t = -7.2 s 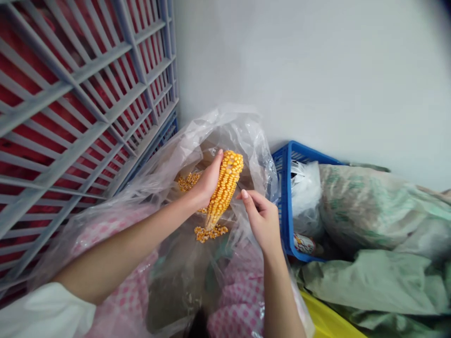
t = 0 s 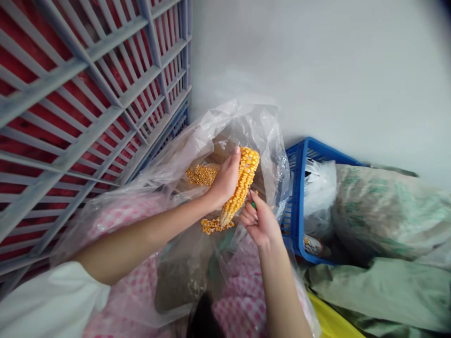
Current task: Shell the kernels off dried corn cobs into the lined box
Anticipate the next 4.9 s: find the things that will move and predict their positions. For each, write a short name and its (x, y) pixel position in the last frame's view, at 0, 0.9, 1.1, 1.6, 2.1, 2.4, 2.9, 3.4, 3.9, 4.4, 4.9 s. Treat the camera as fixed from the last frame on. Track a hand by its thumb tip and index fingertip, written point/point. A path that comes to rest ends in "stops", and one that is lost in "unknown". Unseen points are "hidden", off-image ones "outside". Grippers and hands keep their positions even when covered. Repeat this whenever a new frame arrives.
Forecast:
dried yellow corn cob: hidden (240, 187) (240, 186) (242, 186) (235, 182) (238, 189) (236, 191) (238, 197) (243, 196) (234, 197) (235, 201)
small green-handled screwdriver: (252, 201) (253, 188) (258, 188) (258, 190) (271, 192) (265, 192) (261, 187) (271, 182) (262, 182) (256, 182) (256, 187)
right hand: (250, 189)/(248, 194) (259, 179)/(260, 179) (263, 179)/(263, 180) (266, 182)/(266, 182) (276, 184)/(275, 185) (266, 180)/(266, 182) (263, 176)/(260, 178) (276, 172)/(269, 173) (266, 175)/(260, 174) (257, 178)/(253, 177) (257, 183)/(253, 182)

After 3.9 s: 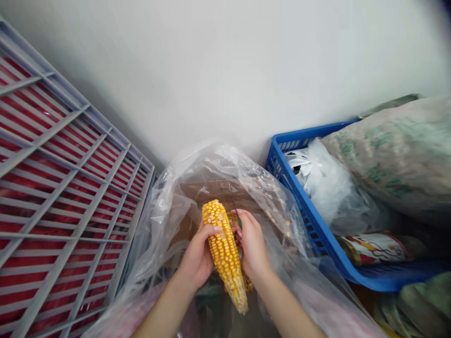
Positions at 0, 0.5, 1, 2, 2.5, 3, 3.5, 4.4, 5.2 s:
dried yellow corn cob: (224, 253) (220, 257) (220, 263) (217, 263) (220, 259) (221, 261) (221, 262) (222, 261) (229, 273)
small green-handled screwdriver: (239, 222) (237, 224) (238, 229) (239, 232) (236, 234) (239, 236) (239, 237) (240, 236) (246, 242)
left hand: (221, 228)/(220, 216) (212, 217)/(223, 215) (223, 227)/(219, 218) (219, 228)/(223, 225) (224, 226)/(221, 217) (225, 226)/(222, 219) (224, 233)/(221, 225) (213, 219)/(224, 218) (227, 235)/(227, 221)
right hand: (237, 213)/(233, 213) (235, 219)/(231, 219) (236, 225)/(234, 225) (235, 227)/(231, 227) (234, 229)/(230, 229) (237, 229)/(232, 228) (237, 230)/(233, 229) (239, 231)/(235, 230) (244, 236)/(239, 235)

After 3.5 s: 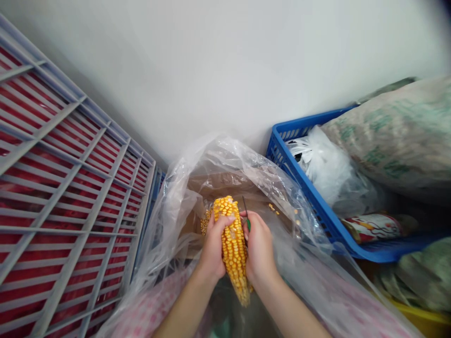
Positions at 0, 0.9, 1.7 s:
dried yellow corn cob: (233, 246) (233, 245) (242, 255)
left hand: (234, 218)/(230, 212) (222, 206)/(232, 205) (238, 219)/(236, 207)

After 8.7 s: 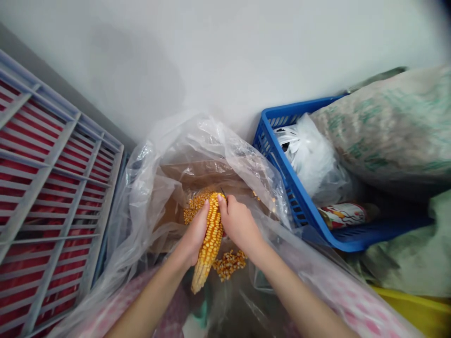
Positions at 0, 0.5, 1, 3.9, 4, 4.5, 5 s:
dried yellow corn cob: (211, 239) (205, 229) (211, 227) stops
left hand: (212, 203)/(227, 207) (206, 189)/(222, 198) (216, 192)/(218, 190) (207, 200)/(208, 196) (209, 199)/(211, 196) (215, 203)/(212, 194) (216, 201)/(212, 195)
right hand: (221, 198)/(223, 207) (220, 191)/(215, 194) (225, 191)/(221, 195) (218, 203)/(218, 200) stops

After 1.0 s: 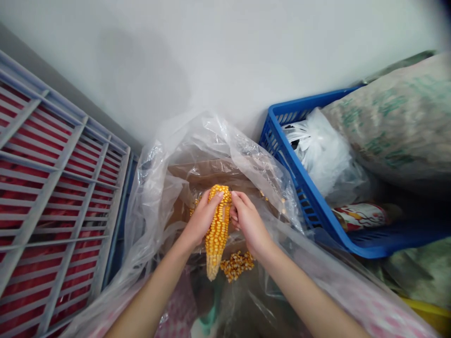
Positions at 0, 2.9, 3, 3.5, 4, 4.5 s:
left hand: (223, 193)/(225, 191) (213, 202)/(214, 198) (215, 201)/(217, 197) (221, 205)/(218, 195) (223, 202)/(218, 196) (225, 194)/(221, 193)
right hand: (232, 193)/(227, 196) (225, 204)/(225, 202) stops

